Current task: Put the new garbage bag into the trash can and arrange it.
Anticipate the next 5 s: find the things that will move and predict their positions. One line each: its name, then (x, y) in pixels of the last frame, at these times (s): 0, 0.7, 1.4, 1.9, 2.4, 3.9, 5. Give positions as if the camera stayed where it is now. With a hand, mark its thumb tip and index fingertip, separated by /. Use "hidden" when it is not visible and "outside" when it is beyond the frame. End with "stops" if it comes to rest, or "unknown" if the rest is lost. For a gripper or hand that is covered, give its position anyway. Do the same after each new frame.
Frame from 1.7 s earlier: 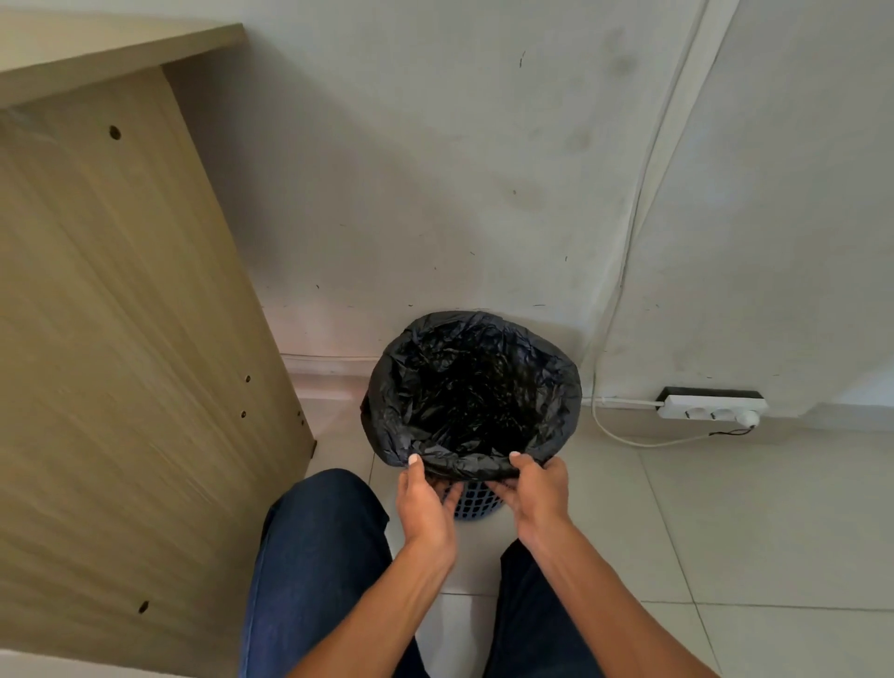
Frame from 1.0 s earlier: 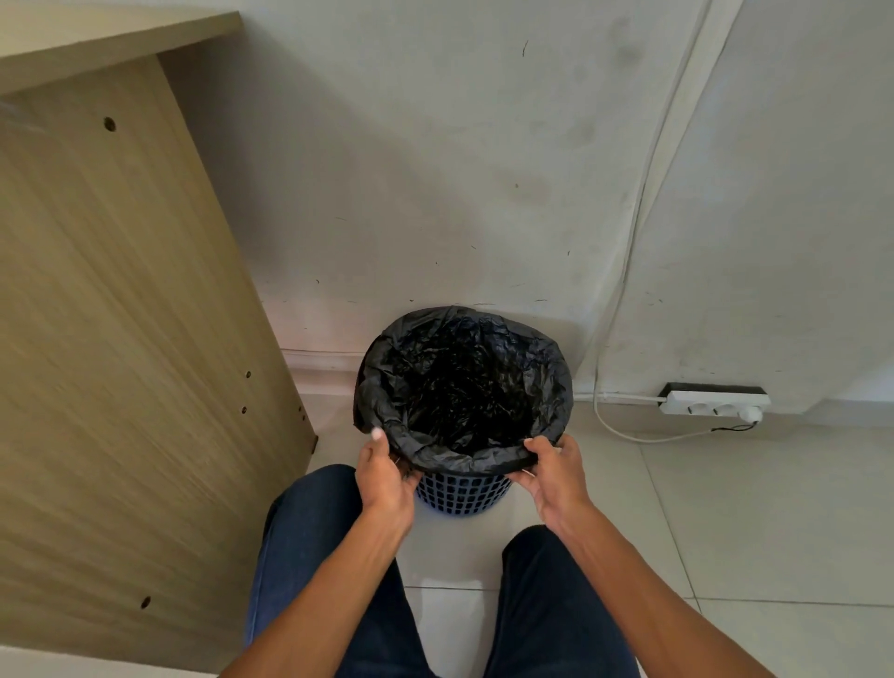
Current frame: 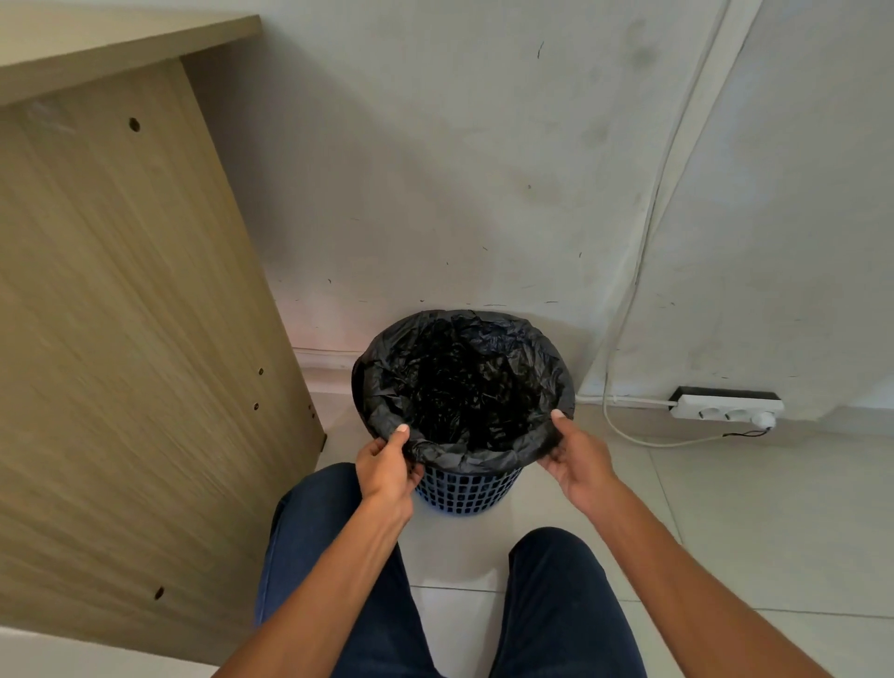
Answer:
black garbage bag: (464, 390) (467, 391) (475, 391) (480, 390) (476, 391) (482, 393) (489, 395)
right hand: (550, 417)/(543, 422) (514, 454)/(518, 447) (543, 446)/(538, 431) (548, 442)/(554, 428) (551, 429)/(541, 442) (563, 437)/(559, 423) (545, 454)/(537, 451)

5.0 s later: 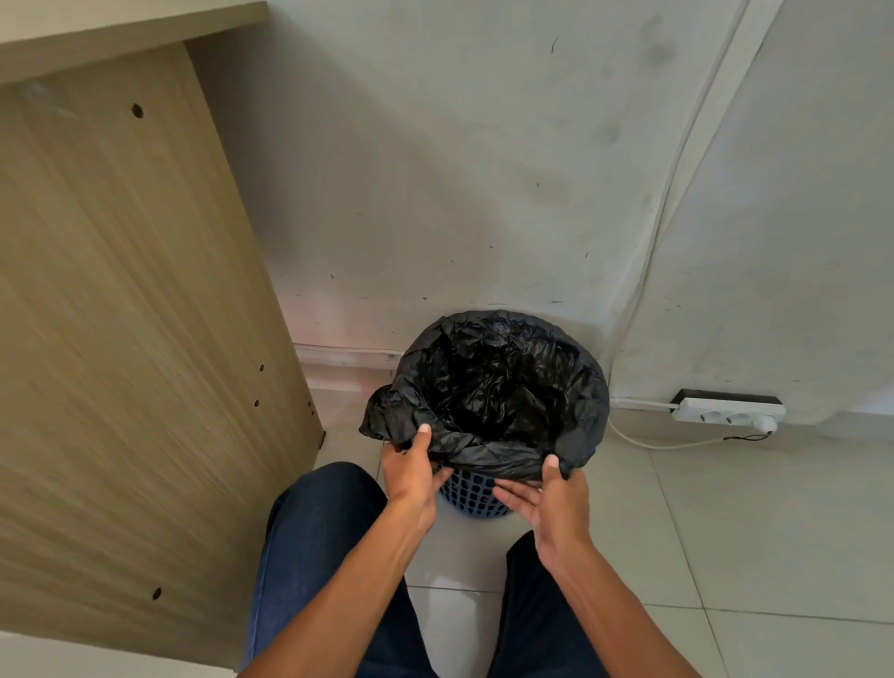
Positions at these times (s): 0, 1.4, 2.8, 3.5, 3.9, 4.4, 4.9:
left hand: (427, 427)/(417, 426) (410, 432)/(413, 423) (401, 405)/(404, 409) (427, 433)/(424, 429) (412, 409)/(415, 411) (409, 421)/(406, 418) (412, 428)/(408, 423)
right hand: (550, 456)/(541, 453) (544, 459)/(549, 456) (565, 424)/(559, 427) (541, 447)/(553, 448) (549, 448)/(550, 444) (550, 441)/(557, 433) (558, 426)/(558, 411)

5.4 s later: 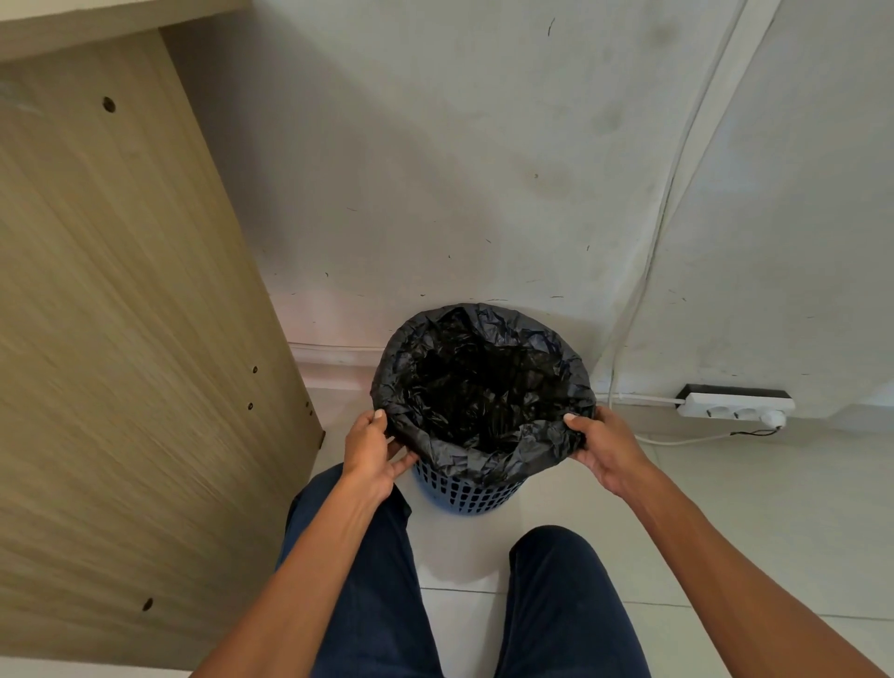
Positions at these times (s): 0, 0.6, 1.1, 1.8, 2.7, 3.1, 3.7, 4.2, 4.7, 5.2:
left hand: (385, 416)/(396, 413) (388, 397)/(395, 401) (438, 489)/(429, 468) (431, 506)/(436, 480) (427, 486)/(432, 469) (415, 446)/(427, 448) (423, 463)/(417, 458) (441, 447)/(430, 448) (433, 443)/(427, 450) (451, 452)/(439, 439)
right hand: (565, 420)/(562, 406) (557, 416)/(551, 416) (582, 438)/(567, 438) (536, 498)/(528, 484) (527, 478)/(522, 468) (544, 458)/(529, 456) (534, 440)/(533, 453) (525, 449)/(529, 443) (544, 433)/(542, 426) (504, 453)/(503, 461)

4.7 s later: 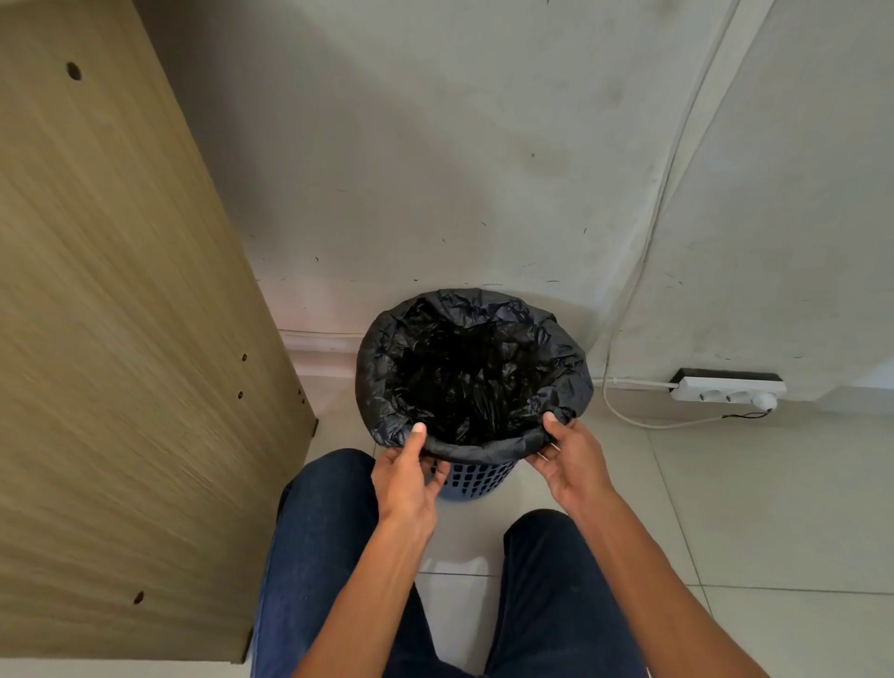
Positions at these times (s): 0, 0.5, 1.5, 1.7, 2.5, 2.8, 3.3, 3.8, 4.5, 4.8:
left hand: (428, 430)/(423, 438) (447, 439)/(435, 426) (403, 437)/(406, 426) (401, 435)/(402, 420) (415, 422)/(416, 428) (441, 445)/(441, 447) (390, 426)/(403, 418) (397, 422)/(407, 416) (406, 411)/(400, 400) (378, 392)/(394, 394)
right hand: (541, 419)/(538, 412) (501, 439)/(500, 447) (545, 429)/(544, 419) (546, 427)/(543, 417) (543, 428)/(553, 449) (501, 447)/(515, 451) (526, 449)/(534, 444) (542, 450)/(547, 440) (546, 437)/(551, 424) (556, 437)/(557, 422)

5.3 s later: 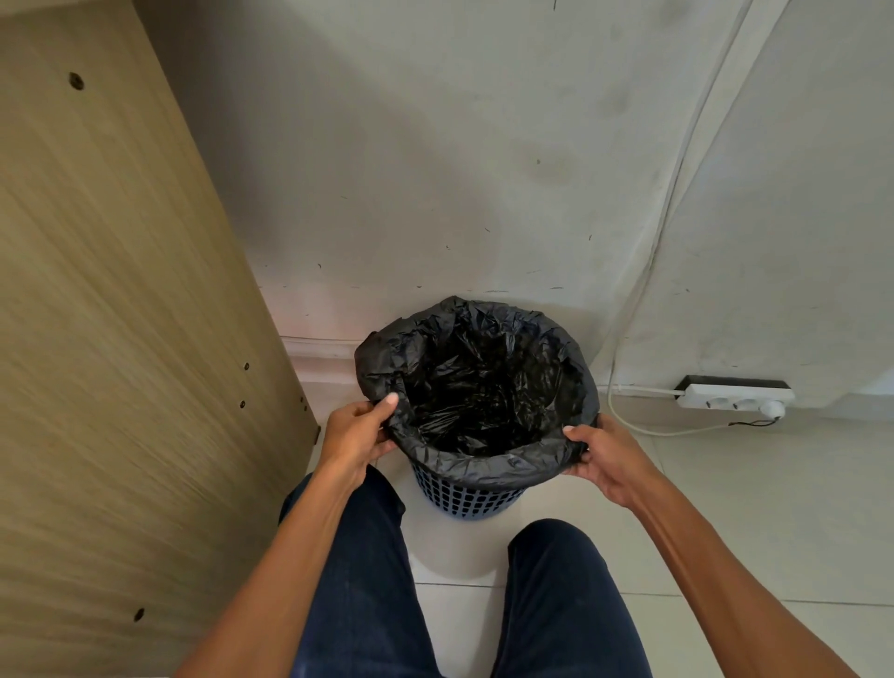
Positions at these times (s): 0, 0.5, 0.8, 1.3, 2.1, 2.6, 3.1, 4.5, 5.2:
left hand: (396, 395)/(396, 404) (406, 424)/(408, 433) (435, 443)/(436, 454) (396, 430)/(402, 426) (387, 407)/(397, 410) (392, 409)/(357, 397) (395, 411)/(395, 410) (401, 411)/(393, 399) (382, 374)/(394, 381)
right hand: (562, 431)/(562, 416) (573, 414)/(576, 426) (523, 449)/(533, 456) (541, 445)/(541, 444) (562, 432)/(557, 423) (559, 419)/(554, 409) (561, 419)/(555, 416) (532, 452)/(547, 441) (549, 445)/(558, 434)

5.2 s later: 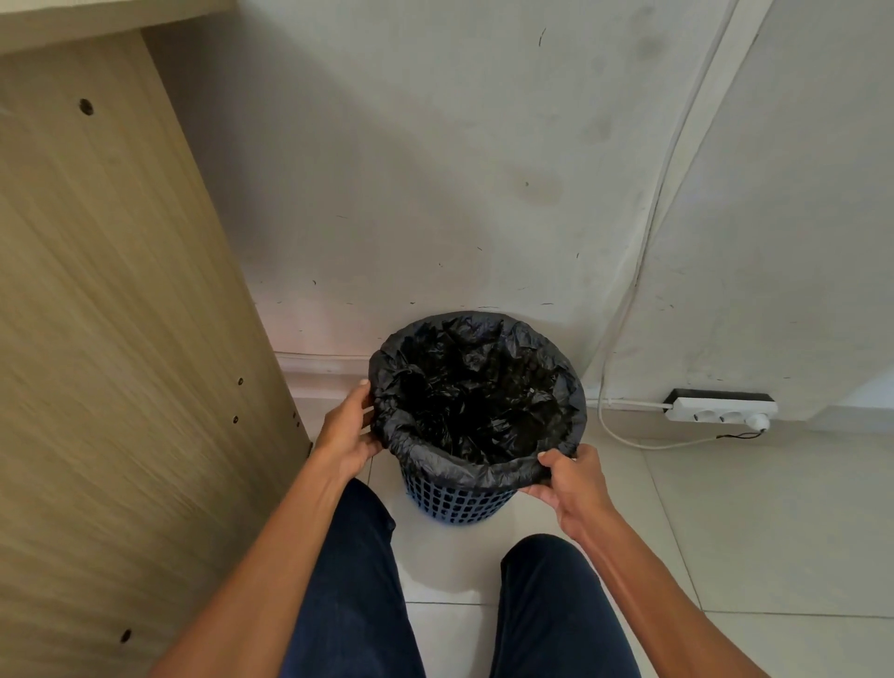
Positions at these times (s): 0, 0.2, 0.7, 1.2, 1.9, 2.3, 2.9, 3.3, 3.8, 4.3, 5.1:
left hand: (375, 388)/(388, 396) (374, 391)/(382, 398) (380, 377)/(382, 383) (377, 383)/(380, 380) (382, 348)/(395, 363) (379, 361)/(388, 369) (386, 368)/(379, 376) (389, 385)/(387, 397) (395, 394)/(391, 404) (454, 498)/(457, 489) (427, 473)/(435, 474)
right hand: (541, 458)/(549, 447) (542, 455)/(552, 443) (543, 452)/(553, 436) (543, 447)/(553, 430) (546, 445)/(555, 428) (552, 439)/(560, 422) (552, 429)/(554, 428) (451, 497)/(450, 511) (488, 474)/(478, 482) (480, 502)/(481, 489) (487, 506)/(488, 494)

